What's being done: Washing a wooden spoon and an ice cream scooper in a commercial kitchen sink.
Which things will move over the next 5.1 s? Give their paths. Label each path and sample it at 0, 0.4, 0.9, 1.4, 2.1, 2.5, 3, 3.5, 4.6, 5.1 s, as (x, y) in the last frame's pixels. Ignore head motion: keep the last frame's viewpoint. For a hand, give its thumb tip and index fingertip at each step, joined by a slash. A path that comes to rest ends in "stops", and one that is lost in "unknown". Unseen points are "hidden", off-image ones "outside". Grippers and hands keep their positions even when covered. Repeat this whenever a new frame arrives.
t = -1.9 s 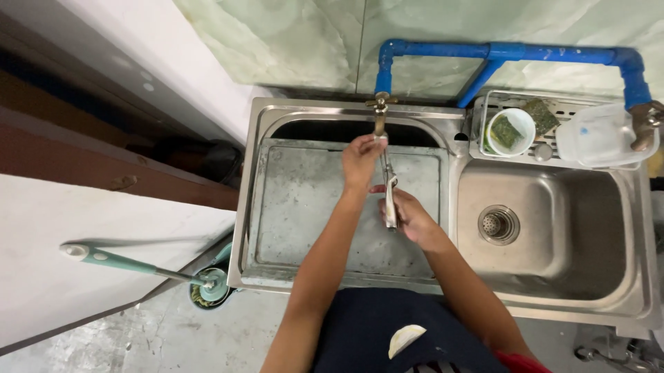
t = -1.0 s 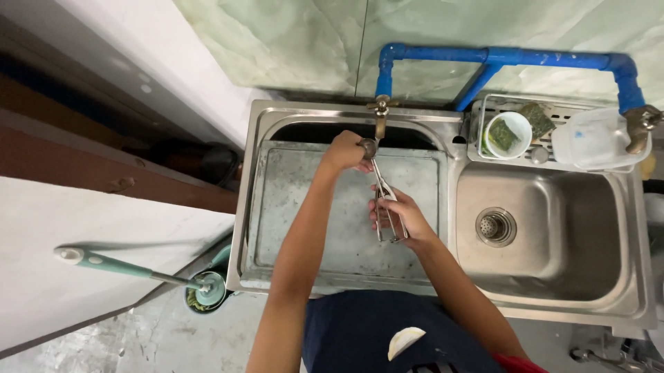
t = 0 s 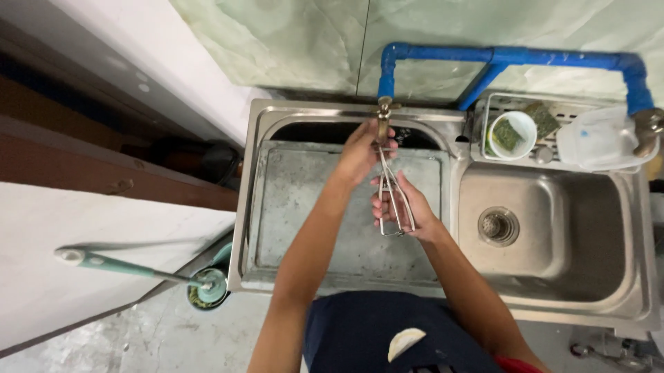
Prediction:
metal ice cream scoop: (389, 183) (379, 188) (379, 172) (382, 168) (381, 167) (375, 164) (373, 148) (378, 156) (383, 154) (373, 149)
left hand: (375, 120)/(385, 124) (364, 124)/(377, 142) (371, 114)/(380, 119) (380, 138)/(383, 141) (389, 145)/(382, 154) (369, 146)/(374, 156) (366, 149)/(371, 144) (374, 140)/(376, 142) (375, 159)/(382, 142) (374, 146)/(370, 144)
right hand: (402, 170)/(374, 180) (405, 180)/(378, 184) (374, 184)/(372, 163) (378, 182)/(374, 173) (372, 182)/(373, 165) (378, 150)/(373, 157) (354, 128)/(361, 145) (359, 166)/(356, 166) (375, 152)/(372, 169) (383, 148)/(365, 164)

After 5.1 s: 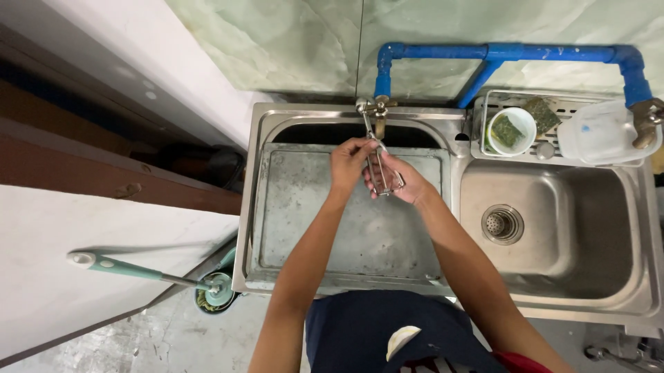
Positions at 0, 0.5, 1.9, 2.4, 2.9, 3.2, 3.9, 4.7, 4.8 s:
metal ice cream scoop: (376, 149) (376, 156) (363, 135) (375, 150) (370, 148) (368, 148) (378, 152) (396, 139) (384, 136)
left hand: (376, 146)/(372, 144) (383, 161)/(362, 115) (349, 134)/(357, 141) (370, 148)/(374, 158) (369, 147)/(371, 156) (364, 148)/(368, 159) (366, 154)/(381, 163) (377, 122)/(379, 142) (375, 115)/(387, 125)
right hand: (385, 148)/(367, 164) (378, 160)/(368, 172) (358, 138)/(364, 127) (389, 139)/(379, 138) (379, 133)/(367, 136) (381, 126)/(360, 146) (387, 152)/(379, 150) (395, 146)/(399, 131) (376, 139)/(384, 122)

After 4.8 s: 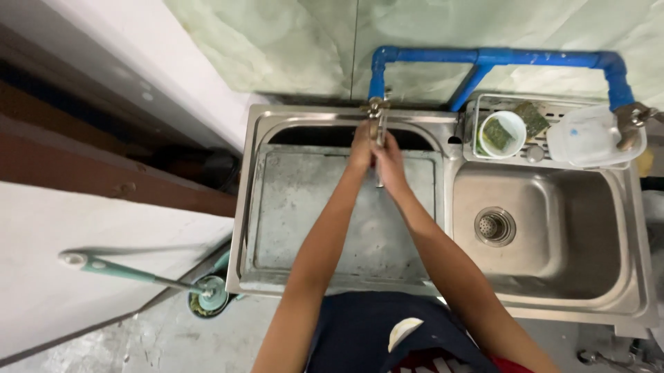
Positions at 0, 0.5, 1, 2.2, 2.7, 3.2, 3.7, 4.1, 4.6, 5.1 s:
metal ice cream scoop: (381, 142) (389, 142) (403, 166) (397, 173) (393, 175) (398, 166) (383, 159) (375, 151) stops
left hand: (372, 121)/(383, 131) (368, 150)/(362, 155) (375, 146)/(370, 155) (365, 163)/(363, 161) (367, 164)/(366, 165) (354, 158)/(356, 159) (381, 162)/(376, 161) (361, 149)/(368, 177) (358, 149)/(362, 164) (365, 163)/(363, 159)
right hand: (373, 145)/(380, 128) (387, 130)/(387, 133) (400, 157)/(399, 150) (386, 163)/(382, 159) (385, 169)/(380, 164) (383, 152)/(386, 149) (372, 137)/(369, 138) (378, 162)/(371, 157) (373, 162)/(376, 149) (370, 167)/(385, 144)

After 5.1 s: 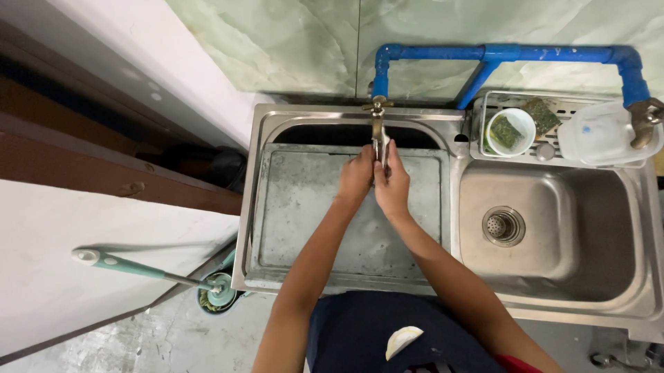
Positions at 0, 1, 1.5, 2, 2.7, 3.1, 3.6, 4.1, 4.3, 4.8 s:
metal ice cream scoop: (380, 145) (370, 137) (373, 141) (379, 170) (392, 186) (393, 183) (389, 183) (383, 185) (390, 182) (383, 178)
left hand: (372, 161)/(370, 157) (373, 159)/(370, 159) (377, 163)/(373, 163) (381, 138)/(376, 137) (382, 148)/(376, 149) (372, 152)/(378, 142) (384, 145)/(384, 138) (358, 133)/(355, 142) (388, 130)/(377, 149) (351, 114)/(377, 128)
right hand: (377, 165)/(391, 142) (362, 161)/(368, 142) (375, 154)/(371, 142) (376, 187)/(383, 187) (388, 208)/(401, 207) (385, 210)/(398, 208) (378, 203)/(386, 201) (380, 211)/(384, 199) (389, 213)/(406, 177) (391, 186)/(383, 189)

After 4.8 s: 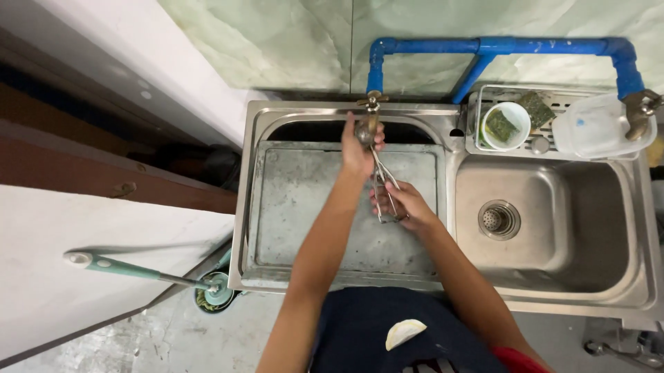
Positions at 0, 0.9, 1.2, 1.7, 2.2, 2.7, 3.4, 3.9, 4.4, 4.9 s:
metal ice cream scoop: (380, 173) (372, 160) (376, 167) (376, 168) (379, 142) (378, 138) (389, 131) (382, 135) (372, 151) (395, 139)
left hand: (346, 109)/(373, 122) (358, 131)/(365, 130) (374, 136)/(373, 142) (374, 136)/(376, 139) (375, 135)/(372, 134) (361, 154)/(366, 165) (364, 150)/(369, 153) (351, 135)/(352, 130) (346, 152)/(346, 145) (350, 141)/(359, 139)
right hand: (388, 182)/(380, 185) (368, 173)/(368, 171) (383, 172)/(373, 178) (374, 179)/(370, 178) (375, 143)/(381, 158) (372, 138)/(363, 133) (390, 121)/(382, 126) (386, 124)/(386, 133) (383, 140)/(371, 149) (409, 131)/(396, 131)

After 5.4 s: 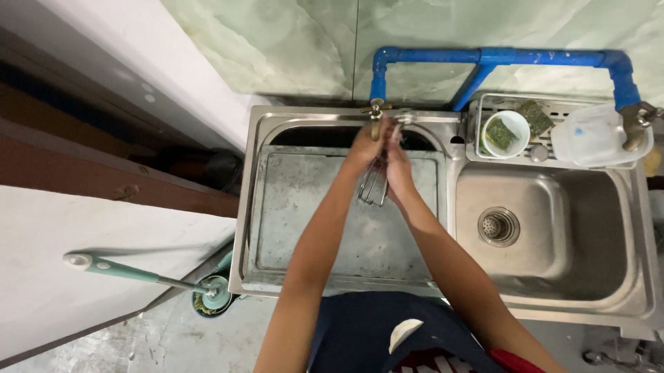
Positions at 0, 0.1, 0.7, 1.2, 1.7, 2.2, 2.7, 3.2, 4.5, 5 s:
metal ice cream scoop: (384, 159) (375, 159) (374, 193) (370, 179) (383, 191) (384, 194) (383, 191) (382, 191) (365, 139) (381, 147)
left hand: (391, 121)/(392, 132) (367, 124)/(369, 129) (387, 134)/(379, 148) (341, 122)/(364, 127) (367, 135)/(374, 145) (364, 135)/(369, 147) (360, 131)/(372, 143) (353, 129)/(372, 142) (322, 109)/(332, 95) (373, 145)/(371, 151)
right hand: (396, 139)/(381, 139) (377, 134)/(370, 137) (361, 185)/(361, 181) (357, 193)/(365, 183) (383, 187)/(381, 190) (380, 195)/(373, 202) (377, 195)/(371, 200) (373, 199)/(374, 204) (343, 141)/(360, 149) (376, 133)/(371, 137)

